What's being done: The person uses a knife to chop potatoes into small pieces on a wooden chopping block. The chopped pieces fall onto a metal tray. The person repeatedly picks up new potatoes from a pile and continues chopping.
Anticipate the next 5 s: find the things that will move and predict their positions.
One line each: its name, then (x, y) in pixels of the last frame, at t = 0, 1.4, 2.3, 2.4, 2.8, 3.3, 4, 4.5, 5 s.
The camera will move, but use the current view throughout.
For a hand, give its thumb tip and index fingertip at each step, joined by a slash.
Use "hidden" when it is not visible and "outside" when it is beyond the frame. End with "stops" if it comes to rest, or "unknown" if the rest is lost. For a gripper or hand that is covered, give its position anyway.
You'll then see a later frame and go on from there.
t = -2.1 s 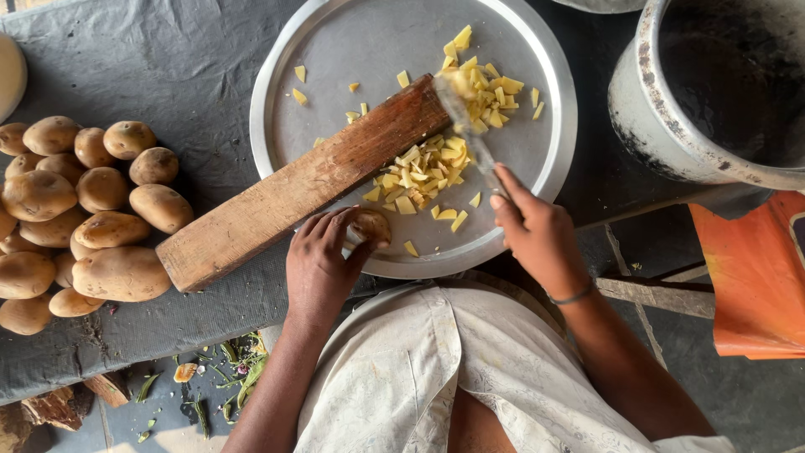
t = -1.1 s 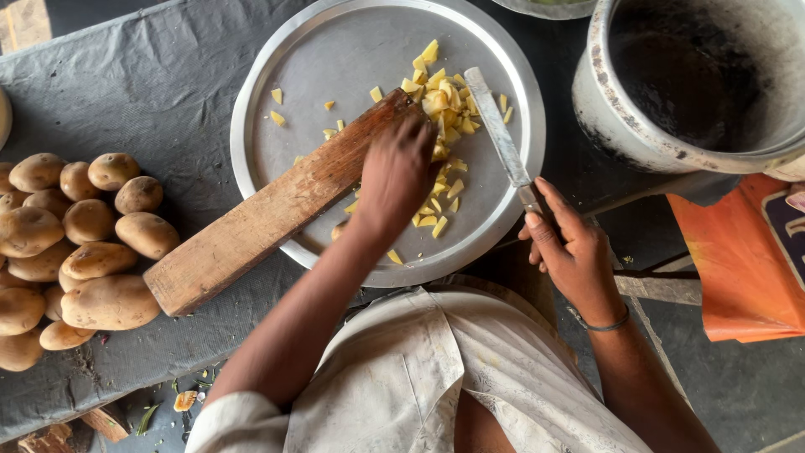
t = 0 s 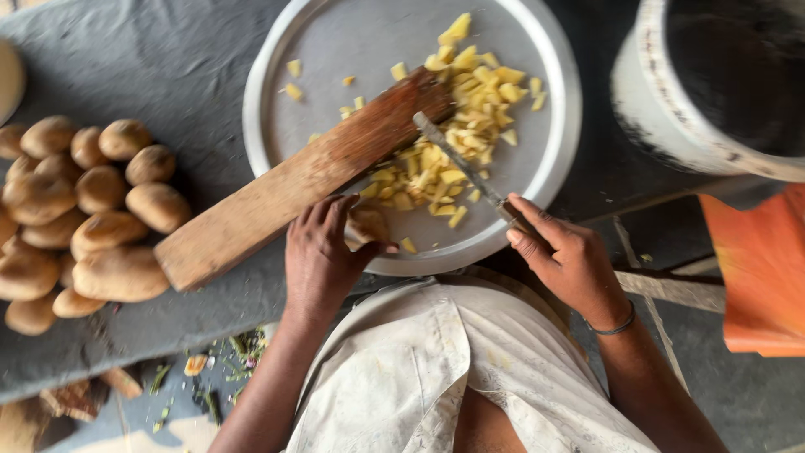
kitchen knife: (468, 171) (441, 169) (385, 160) (373, 154) (372, 153) (421, 202) (383, 166) (379, 161) (365, 153)
brown-skinned potato half: (369, 226) (358, 149) (355, 146) (354, 143) (352, 139) stops
left hand: (391, 248)/(355, 196) (337, 148)/(335, 120) (365, 167)/(337, 126) (364, 166)/(336, 127) (359, 160)/(342, 122) (365, 164)/(355, 120) (352, 153)/(331, 122) (351, 154)/(328, 119) (356, 158)/(345, 112)
right hand: (510, 234)/(512, 194) (480, 228)/(482, 185) (421, 210)/(408, 169) (404, 199)/(391, 158) (397, 192)/(385, 151) (474, 266)/(460, 225) (428, 230)/(414, 181) (422, 227)/(406, 177) (398, 204)/(382, 161)

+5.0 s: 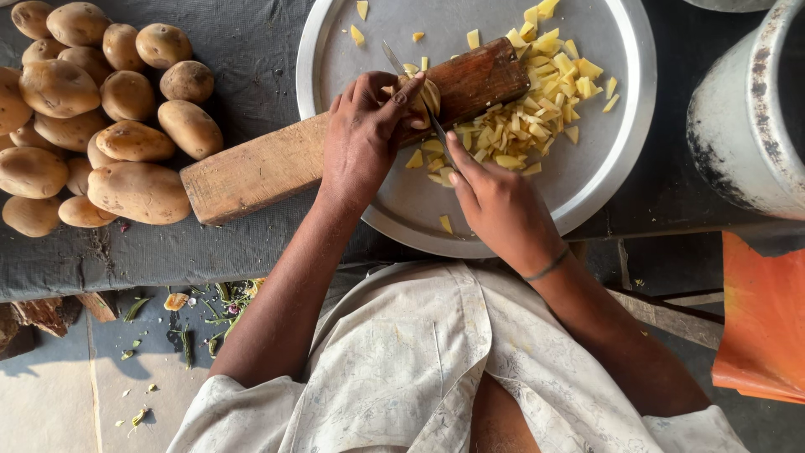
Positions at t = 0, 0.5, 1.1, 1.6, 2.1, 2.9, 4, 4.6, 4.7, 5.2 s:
kitchen knife: (434, 121) (469, 162) (446, 135) (430, 124) (463, 163) (420, 118) (516, 177) (468, 140) stops
left hand: (420, 124)/(425, 74) (418, 123)/(397, 70) (410, 118)/(396, 84) (413, 121)/(417, 72) (407, 121)/(390, 77) (404, 121)/(384, 88) (410, 130)/(437, 69) (410, 141)/(410, 88) (411, 139)/(408, 87) (411, 125)/(397, 78)
right hand: (453, 180)/(450, 132) (504, 243)/(506, 196) (476, 208)/(473, 158) (446, 175)/(440, 127) (499, 252)/(498, 201) (451, 184)/(445, 136) (541, 259)/(549, 213) (485, 213)/(494, 163) stops

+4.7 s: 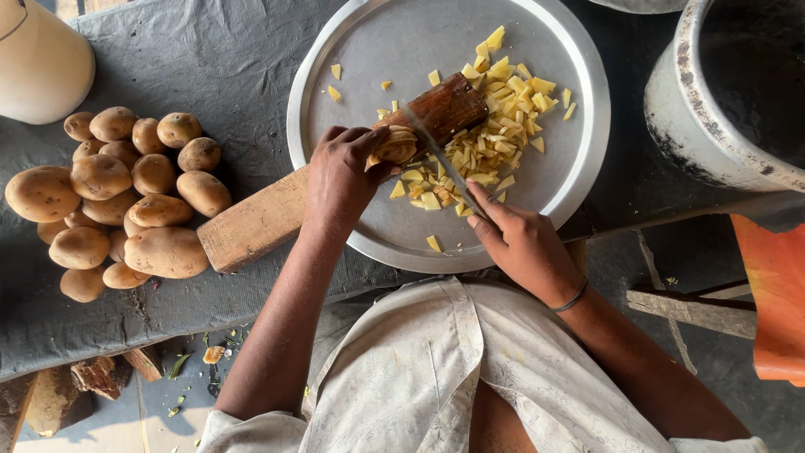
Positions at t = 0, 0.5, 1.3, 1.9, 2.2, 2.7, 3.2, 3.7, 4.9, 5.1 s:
kitchen knife: (444, 161) (446, 162) (447, 159) (440, 161) (434, 153) (440, 157) (444, 164) (438, 164) (426, 154) (458, 141)
left hand: (397, 172)/(386, 129) (394, 160)/(376, 122) (404, 160)/(394, 129) (396, 153)/(393, 138) (396, 150)/(392, 136) (398, 155)/(389, 129) (400, 155)/(387, 131) (402, 153)/(386, 128) (405, 158)/(382, 135) (411, 150)/(387, 133)
right hand: (469, 223)/(470, 179) (469, 221)/(471, 177) (470, 223)/(472, 175) (466, 223)/(463, 174) (457, 202)/(449, 155) (470, 213)/(457, 170) (479, 222)/(465, 178) (472, 221)/(458, 175) (447, 195)/(440, 156) (481, 189)/(477, 150)

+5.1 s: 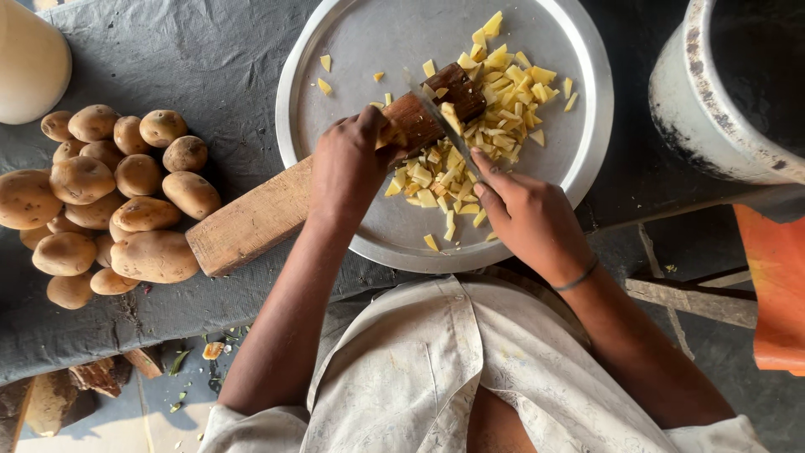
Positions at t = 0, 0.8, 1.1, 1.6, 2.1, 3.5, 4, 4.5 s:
kitchen knife: (454, 138) (432, 149) (436, 152) (428, 148) (409, 137) (430, 158) (424, 170) (524, 105)
left hand: (405, 147)/(379, 130) (401, 132)/(391, 126) (405, 130)/(388, 126) (403, 132)/(386, 129) (405, 137)/(386, 127) (390, 131)/(375, 128) (363, 156)/(354, 131) (359, 216)/(340, 200)
right hand: (478, 189)/(474, 148) (455, 195)/(444, 151) (469, 200)/(458, 159) (452, 190)/(437, 147) (437, 178)/(424, 139) (470, 212)/(453, 171) (459, 213)/(445, 170) (539, 167)/(546, 127)

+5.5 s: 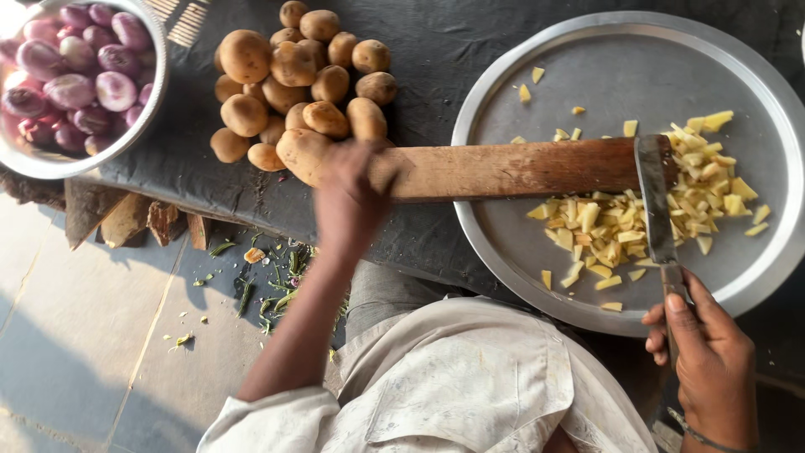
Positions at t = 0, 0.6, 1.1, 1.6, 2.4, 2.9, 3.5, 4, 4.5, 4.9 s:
kitchen knife: (660, 233) (650, 233) (628, 228) (624, 228) hidden hidden (627, 217) (590, 199) (575, 201) (553, 177)
oval brown potato: (326, 120) (323, 112) (374, 130) (411, 177) (503, 200) (528, 184) (558, 163) (551, 164) (552, 167) (571, 163)
left hand: (398, 173)/(381, 151) (344, 123)/(309, 93) (366, 159)/(358, 99) (424, 209)/(413, 148) (526, 170)/(516, 146) (529, 244)/(524, 203) (559, 188)/(568, 136) (551, 195)/(545, 152) (550, 196)/(545, 153) (544, 203)/(531, 147)
right hand: (671, 302)/(670, 271) (662, 306)/(666, 275) (639, 293)/(653, 270) (636, 291)/(642, 270) unknown

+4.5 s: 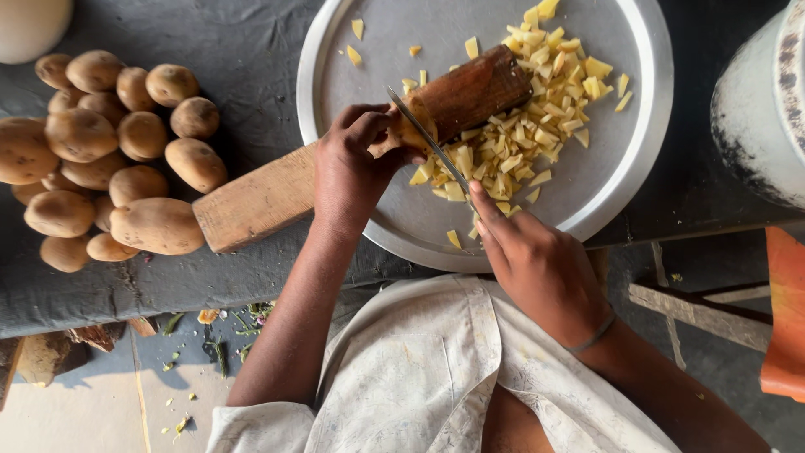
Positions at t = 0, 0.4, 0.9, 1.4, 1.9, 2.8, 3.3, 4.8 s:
kitchen knife: (441, 156) (415, 137) (493, 149) (447, 173) (467, 161) (450, 132) (487, 184) (446, 147)
oval brown potato: (410, 127) (426, 115) (426, 115) (397, 137) (412, 128) (427, 115) stops
yellow cut potato half: hidden (398, 135) (407, 216) (396, 219) stops
left hand: (422, 158)/(395, 116) (420, 167)/(381, 115) (433, 236)/(393, 185) (422, 176)/(378, 113) (422, 161)/(396, 111) (435, 145)/(412, 97) (440, 148)/(428, 90) (430, 137)/(434, 91)
right hand: (478, 231)/(471, 176) (451, 204)/(441, 152) (509, 222)/(512, 177) (479, 238)/(475, 189) (497, 224)/(496, 174) (467, 187)/(464, 138) (524, 261)/(523, 213) (464, 198)/(460, 148)

